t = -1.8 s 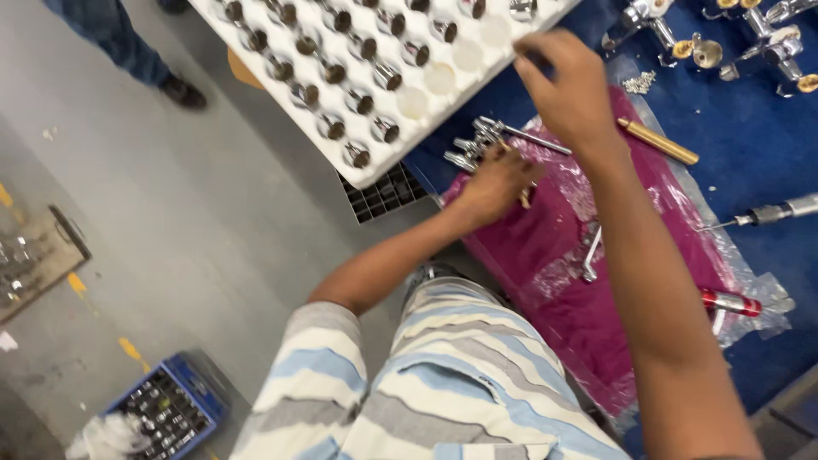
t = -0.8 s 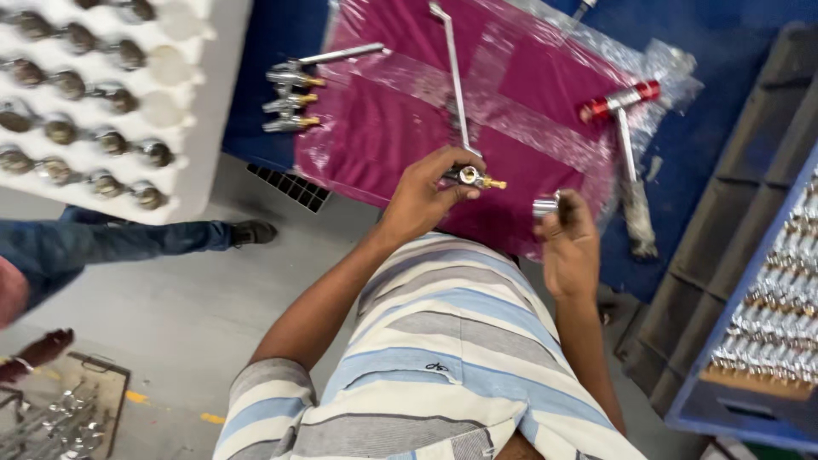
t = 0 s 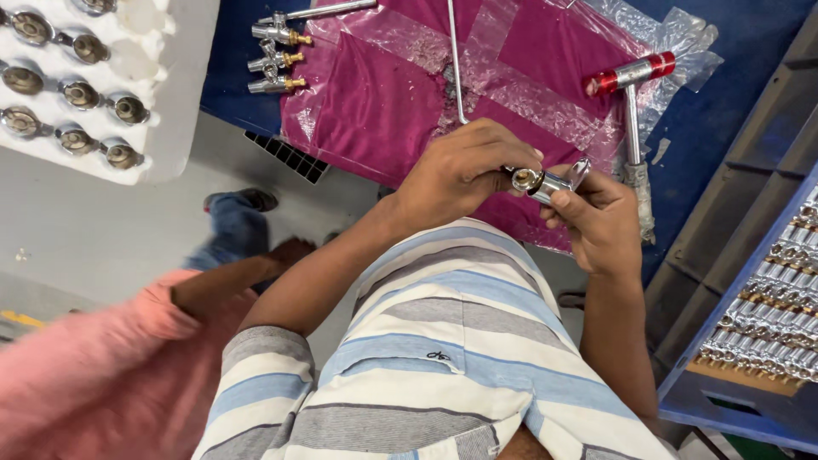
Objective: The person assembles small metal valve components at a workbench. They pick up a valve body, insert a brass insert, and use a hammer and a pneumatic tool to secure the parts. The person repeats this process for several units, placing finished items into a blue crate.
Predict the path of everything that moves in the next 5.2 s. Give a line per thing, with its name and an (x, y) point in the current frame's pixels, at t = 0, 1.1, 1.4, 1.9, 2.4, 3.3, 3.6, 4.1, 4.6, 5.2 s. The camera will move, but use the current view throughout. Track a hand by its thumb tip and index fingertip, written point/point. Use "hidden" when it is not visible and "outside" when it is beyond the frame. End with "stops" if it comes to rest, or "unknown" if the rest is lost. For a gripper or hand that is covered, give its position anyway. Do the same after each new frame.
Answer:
chrome valve body with brass stem: (524, 180) (504, 119) (493, 113) (455, 146) (486, 173) (508, 196) (511, 207) (482, 171) (451, 130) (491, 94)
chrome tap handle: (559, 185) (506, 139) (494, 103) (461, 159) (486, 181) (513, 196) (516, 207) (510, 205) (448, 154) (535, 102)
pneumatic screwdriver: outside outside outside outside (706, 181) (622, 240) (617, 234) (600, 239) (632, 208) outside
left hand: (514, 178)/(535, 164) (510, 159)/(530, 103) (497, 115)/(517, 96) (448, 123)/(466, 142) (496, 146)/(501, 170) (526, 169)/(528, 191) (527, 179)/(529, 201) (521, 179)/(522, 200) (461, 133)/(470, 146) (495, 107)/(505, 90)
right hand: (557, 193)/(550, 178) (494, 173)/(517, 128) (611, 50)/(634, 17) outside (649, 137)/(653, 137) (582, 187)/(585, 190) (578, 178)/(580, 190) (558, 179)/(568, 187) (618, 174)/(598, 178) (531, 128)/(551, 94)

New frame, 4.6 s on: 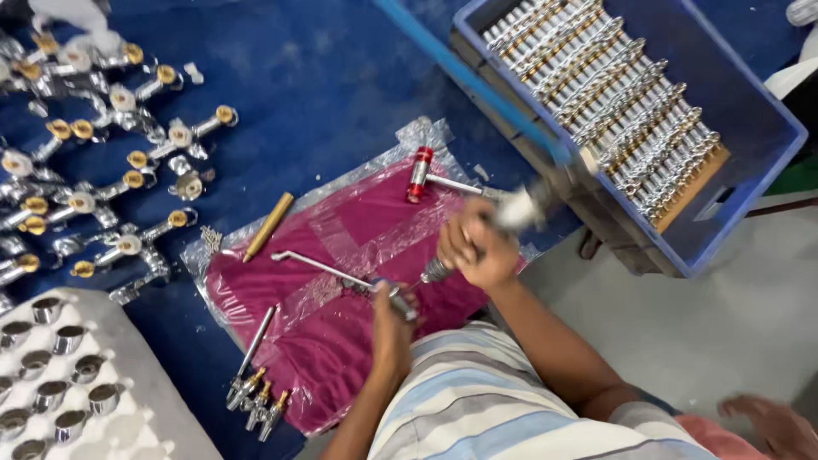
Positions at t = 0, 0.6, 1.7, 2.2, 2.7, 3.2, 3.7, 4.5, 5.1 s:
chrome valve body with brass stem: (387, 294) (380, 266) outside outside hidden hidden hidden hidden hidden
chrome tap handle: (403, 305) (401, 243) outside outside hidden hidden hidden hidden hidden
chrome valve body with brass stem: (272, 417) (272, 417) (272, 417) (272, 417) (272, 417) (272, 417) (272, 417) (282, 388) (322, 367)
chrome tap handle: hidden hidden hidden hidden hidden hidden hidden outside (465, 254)
pneumatic screwdriver: (505, 220) (330, 102) stops
left hand: (394, 287)/(407, 284) (390, 265)/(383, 253) unknown
right hand: (474, 226)/(471, 235) (416, 255)/(402, 230) outside (552, 247)/(549, 246) (529, 311)/(528, 311) (532, 295)/(526, 293) (276, 387)/(254, 386) outside (473, 251)/(452, 245)

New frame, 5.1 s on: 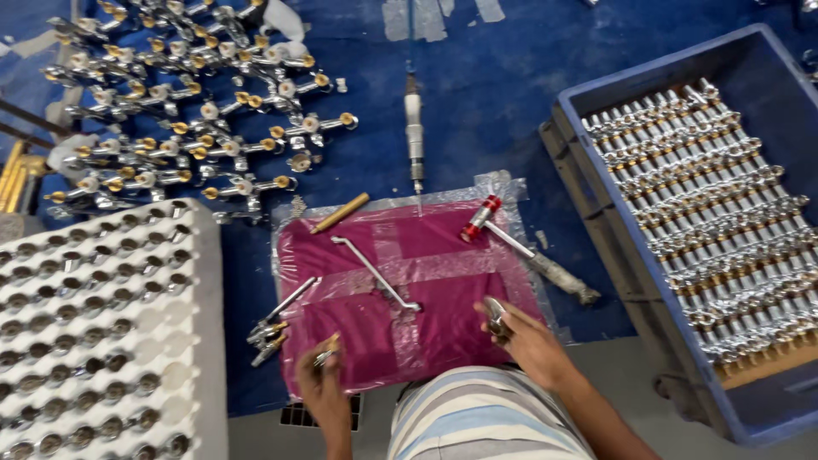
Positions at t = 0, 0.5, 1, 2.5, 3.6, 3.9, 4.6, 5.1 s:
chrome valve body with brass stem: (325, 354) (446, 309) (420, 329) (465, 275) (448, 304) (450, 280) (421, 276) (373, 362)
chrome tap handle: (495, 316) (510, 303) (465, 309) (486, 281) (468, 315) (469, 292) (503, 269) (486, 254)
left hand: (334, 354)/(325, 346) (449, 318)/(443, 296) (430, 335)/(419, 321) (476, 282)/(473, 262) (453, 311)/(458, 295) (461, 292)/(456, 271) (420, 276)/(422, 265) (370, 355)/(370, 345)
right hand: (504, 316)/(486, 302) (517, 314)/(509, 296) (469, 317)/(461, 305) (484, 297)/(489, 273) (463, 328)/(467, 302) (459, 306)/(465, 283) (498, 280)/(500, 262) (482, 262)/(482, 249)

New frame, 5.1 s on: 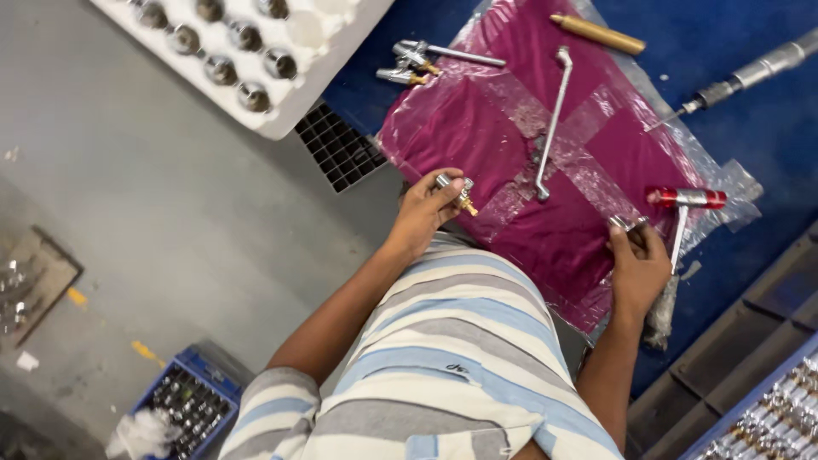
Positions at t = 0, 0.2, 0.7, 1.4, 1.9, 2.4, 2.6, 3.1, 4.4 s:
chrome valve body with brass stem: (455, 192) (497, 186) (571, 216) (576, 232) (569, 228) (570, 228) (585, 231) (596, 207) (587, 211)
chrome tap handle: (626, 227) (593, 230) (593, 249) (595, 262) (577, 256) (586, 251) (587, 253) (587, 229) (576, 223)
brass punch rod: (599, 34) (599, 34) (599, 34) (599, 34) (599, 34) (599, 34) (599, 34) (620, 27) (632, 183)
left hand: (459, 183)/(463, 175) (495, 180)/(500, 172) (575, 218)/(585, 212) (583, 238)/(590, 232) (568, 221)/(577, 229) (567, 239)/(582, 228) (575, 237)/(599, 233) (592, 99)/(615, 72) (599, 210)/(609, 197)
right hand: (616, 229)/(627, 219) (581, 240)/(600, 221) (578, 259)/(611, 239) (579, 272)/(610, 253) (553, 261)/(593, 247) (575, 256)/(606, 243) (610, 254)/(606, 247) (588, 233)/(603, 224) (580, 227)/(593, 216)

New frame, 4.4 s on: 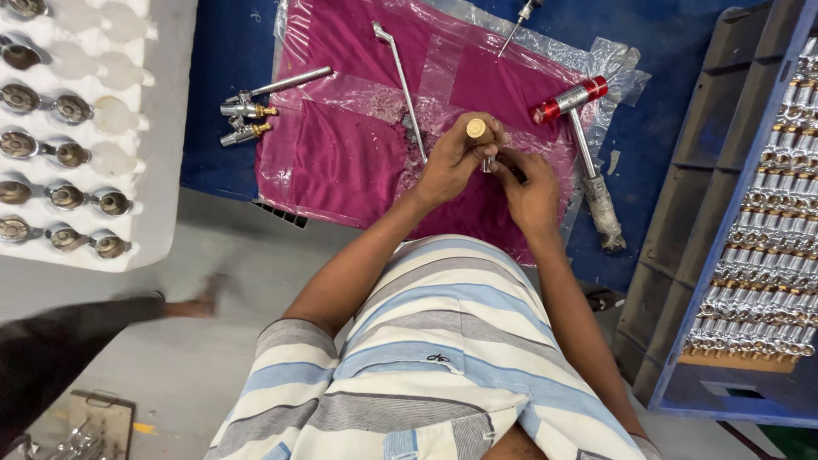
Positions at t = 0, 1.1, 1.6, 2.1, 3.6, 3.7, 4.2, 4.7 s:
chrome valve body with brass stem: (489, 151) (494, 136) (503, 150) (504, 151) (519, 162) (515, 151) (507, 138) (504, 135)
chrome tap handle: (489, 165) (495, 165) (503, 168) (502, 171) (511, 184) (507, 179) (497, 160) (496, 150)
red-headed mallet: (584, 149) (539, 205) (549, 211) (560, 233) (549, 236) (566, 235) (581, 172) (581, 172)
brass punch rod: (477, 130) (459, 133) (485, 132) (490, 132) (512, 149) (499, 135) (463, 102) (438, 8)
left hand: (496, 147)/(497, 131) (474, 153)/(489, 134) (494, 149)/(509, 128) (496, 149)/(512, 131) (505, 160)/(523, 143) (507, 156)/(518, 141) (486, 109)/(478, 98) (464, 96)/(494, 66)
right hand: (494, 166)/(502, 149) (537, 226)/(543, 214) (544, 232)/(548, 222) (550, 245)/(557, 228) (541, 253)/(542, 257) (557, 249)/(556, 246) (490, 158)/(500, 134) (490, 157)/(500, 137)

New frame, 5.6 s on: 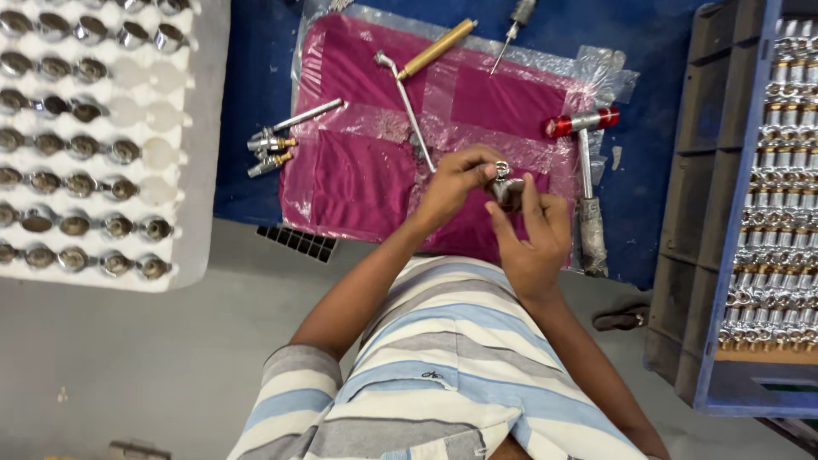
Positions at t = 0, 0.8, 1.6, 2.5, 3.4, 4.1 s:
chrome valve body with brass stem: (501, 170) (470, 108) (495, 222) (515, 232) (525, 229) (423, 192)
chrome tap handle: (507, 193) (474, 128) (499, 225) (520, 230) (530, 227) (447, 190)
pneumatic screwdriver: (521, 15) (521, 15) (698, 238) (583, 249) (549, 250) (515, 54)
left hand: (496, 172)/(504, 169) (473, 125)/(480, 104) (496, 194)/(511, 213) (516, 200)/(524, 218) (524, 194)/(534, 212) (439, 203)/(434, 181)
right hand: (499, 204)/(528, 172) outside (693, 217)/(669, 218) (547, 222)/(551, 225) (522, 214)/(528, 220) (489, 133)/(494, 110)

